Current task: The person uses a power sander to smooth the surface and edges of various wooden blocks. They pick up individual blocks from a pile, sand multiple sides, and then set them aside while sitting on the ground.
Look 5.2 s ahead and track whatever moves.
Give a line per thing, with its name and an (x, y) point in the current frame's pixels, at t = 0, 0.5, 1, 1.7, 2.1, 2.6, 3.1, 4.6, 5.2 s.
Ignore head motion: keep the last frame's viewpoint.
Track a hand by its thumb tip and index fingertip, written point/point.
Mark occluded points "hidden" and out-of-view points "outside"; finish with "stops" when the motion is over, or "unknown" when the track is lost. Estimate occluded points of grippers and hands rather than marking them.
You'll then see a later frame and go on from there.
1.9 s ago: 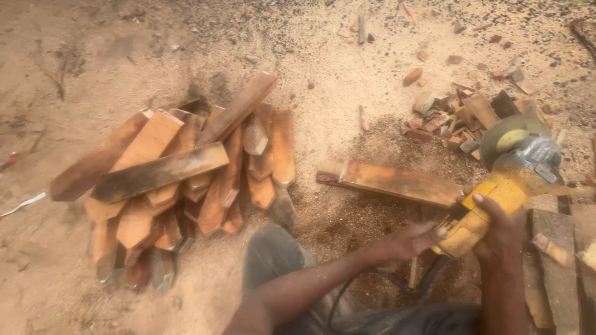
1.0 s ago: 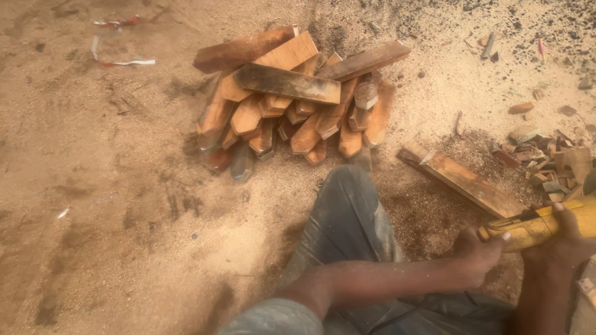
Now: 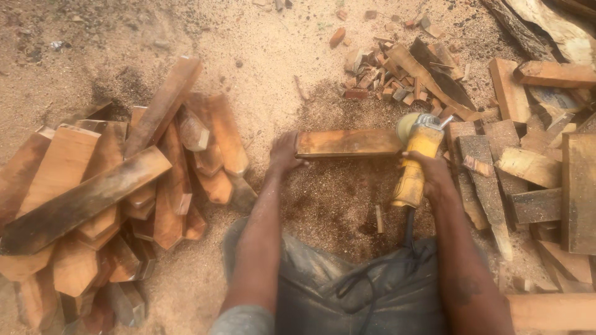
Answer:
yellow power sander: (420, 156) (379, 161) (408, 154) (409, 162) (388, 168) (391, 168) (368, 160) (363, 170) (366, 166)
right hand: (405, 154)/(410, 149) (366, 165)/(374, 160) (390, 153)/(393, 153) (392, 163)/(401, 164) (374, 171)/(380, 172) (375, 172)/(384, 172) (355, 165)/(362, 163) (350, 173)/(357, 171) (353, 170)/(360, 169)

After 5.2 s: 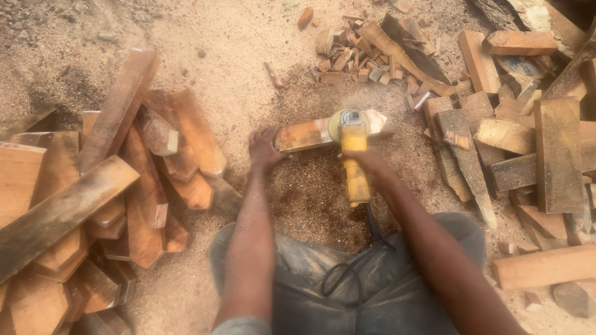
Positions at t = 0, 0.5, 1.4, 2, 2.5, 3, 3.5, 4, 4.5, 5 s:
yellow power sander: (354, 152) (376, 144) (441, 104) (411, 122) (360, 144) (366, 140) (363, 152) (349, 161) (368, 154) (364, 147)
pointed wooden block: (326, 131) (329, 127) (322, 129) (308, 141) (302, 143) (308, 139) stops
left hand: (296, 161)/(281, 125) (292, 159)/(278, 123) (340, 158)/(318, 137) (304, 163)/(286, 137) (288, 173)/(271, 140) (290, 167)/(274, 138) stops
right hand: (342, 157)/(348, 155) (365, 143)/(370, 143) (429, 104)/(428, 97) (402, 121)/(401, 121) (348, 149)/(353, 146) (352, 139)/(356, 139) (350, 154)/(352, 154) (336, 167)/(339, 162) (355, 156)/(359, 154) (352, 147)/(355, 147)

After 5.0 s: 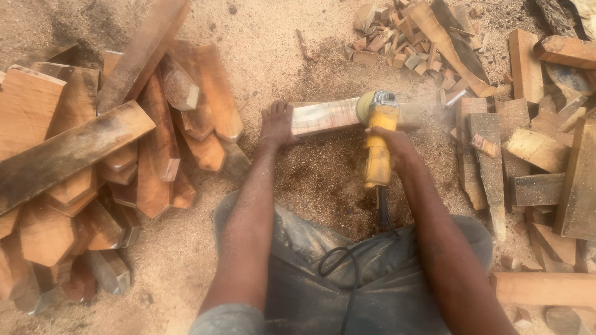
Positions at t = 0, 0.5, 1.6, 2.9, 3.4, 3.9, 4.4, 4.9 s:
yellow power sander: (380, 135) (398, 145) (425, 122) (309, 134) (331, 136) (360, 133) (401, 126) (412, 139)
pointed wooden block: (326, 115) (327, 113) (338, 100) (341, 107) (329, 103) (332, 105) (339, 102) (325, 114)
left hand: (297, 143)/(291, 109) (306, 142)/(292, 104) (291, 111)/(283, 103) (298, 119)/(295, 105) (293, 117)/(291, 105) (294, 117)/(293, 102) (293, 113)/(293, 100) (284, 128)/(285, 110)
right hand: (368, 133)/(370, 134) (388, 141)/(395, 141) (416, 112)/(417, 111) (296, 131)/(300, 130) (318, 131)/(324, 129) (346, 126)/(351, 124) (390, 117)/(394, 119) (408, 127)/(410, 126)

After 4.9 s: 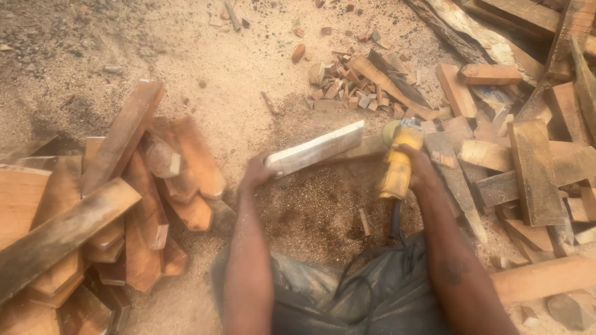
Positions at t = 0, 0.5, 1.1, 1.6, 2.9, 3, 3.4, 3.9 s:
yellow power sander: (399, 156) (403, 140) (391, 143) (339, 167) (361, 156) (350, 158) (342, 156) (386, 144)
pointed wooden block: (316, 149) (324, 138) (326, 136) (333, 140) (328, 141) (324, 143) (321, 138) (328, 142)
left hand: (280, 167)/(278, 151) (299, 178)/(294, 144) (296, 156)/(293, 144) (297, 165)/(288, 149) (295, 163)/(286, 145) (295, 163)/(286, 145) (290, 158)/(284, 141) (294, 162)/(287, 144)
right hand: (393, 147)/(395, 146) (398, 138)/(394, 132) (384, 137)/(380, 132) (325, 166)/(329, 162) (349, 148)/(353, 149) (337, 152)/(342, 152) (327, 151)/(332, 151) (374, 134)/(379, 136)

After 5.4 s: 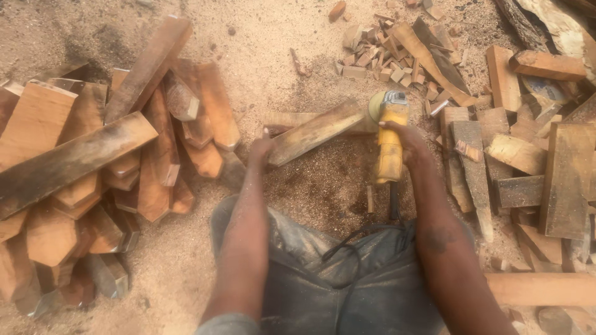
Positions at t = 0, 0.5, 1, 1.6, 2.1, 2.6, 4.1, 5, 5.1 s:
yellow power sander: (391, 133) (342, 141) (342, 136) (355, 140) (378, 142) (346, 134) (427, 117) (333, 140) (336, 139)
pointed wooden block: (315, 133) (307, 136) (308, 133) (312, 133) (313, 134) (308, 133) (332, 124) (314, 127) (314, 127)
left hand: (272, 131)/(273, 149) (267, 129)/(274, 148) (268, 133)/(273, 148) (268, 135)/(273, 149) (270, 135)/(274, 149) (265, 134)/(271, 149) (321, 142)/(327, 120) (296, 156)/(285, 121) (296, 155)/(284, 120)
right hand: (381, 125)/(385, 127) (329, 137)/(335, 133) (329, 133)/(333, 133) (344, 133)/(347, 134) (368, 133)/(373, 137) (332, 129)/(336, 127) (422, 106)/(418, 107) (321, 134)/(325, 132) (321, 134)/(325, 135)

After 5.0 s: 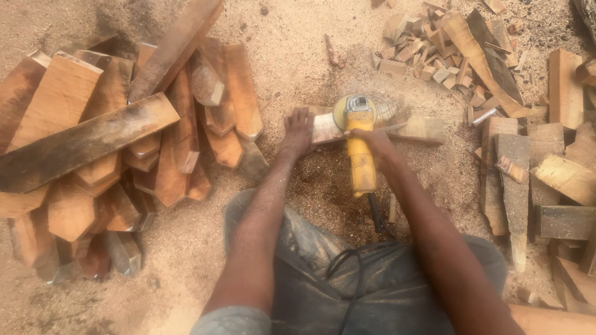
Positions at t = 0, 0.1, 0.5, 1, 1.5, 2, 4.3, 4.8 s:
yellow power sander: (359, 141) (363, 140) (412, 131) (376, 149) (393, 146) (405, 141) hidden hidden
pointed wooden block: (343, 125) (343, 125) (354, 122) (349, 123) (351, 122) (353, 120) (131, 307) (104, 329)
left hand: (319, 151)/(313, 115) (320, 151)/(313, 114) (321, 152)/(314, 111) (319, 152)/(314, 112) (318, 151)/(313, 111) (318, 149)/(312, 109) outside (17, 236)/(8, 236)
right hand: (348, 134)/(353, 132) (348, 134)/(352, 135) (404, 118)/(408, 123) (363, 144)/(367, 144) (380, 141)/(382, 142) (392, 131)/(394, 134) unknown

